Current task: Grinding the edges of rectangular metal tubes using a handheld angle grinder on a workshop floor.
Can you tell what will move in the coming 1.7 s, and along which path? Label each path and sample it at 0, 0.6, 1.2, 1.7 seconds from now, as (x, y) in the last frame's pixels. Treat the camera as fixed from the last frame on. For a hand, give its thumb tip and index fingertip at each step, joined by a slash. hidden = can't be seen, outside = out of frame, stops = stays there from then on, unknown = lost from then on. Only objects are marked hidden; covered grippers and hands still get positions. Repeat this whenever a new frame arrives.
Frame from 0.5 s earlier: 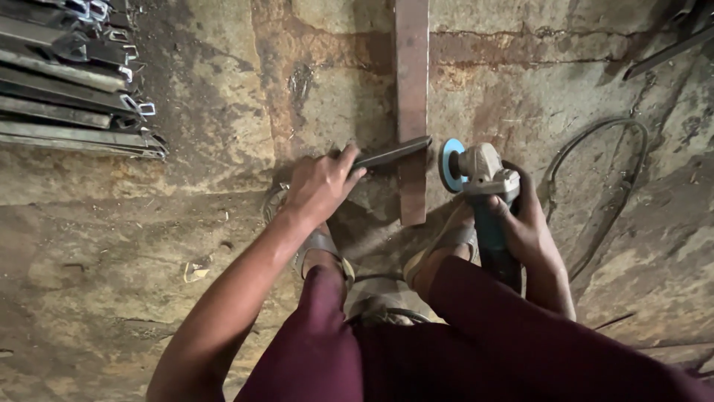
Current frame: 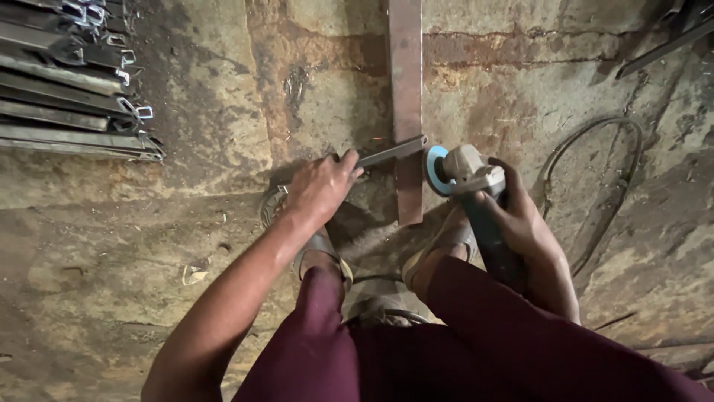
angle grinder with blue disc: (477, 199) (473, 199) (477, 202) (462, 198)
left hand: (359, 170)/(349, 161) (357, 170)/(349, 159) (361, 172)/(353, 156) (333, 177)/(358, 153)
right hand: (479, 194)/(490, 160) (472, 204)/(492, 159) (467, 213)/(496, 168) (454, 216)/(481, 165)

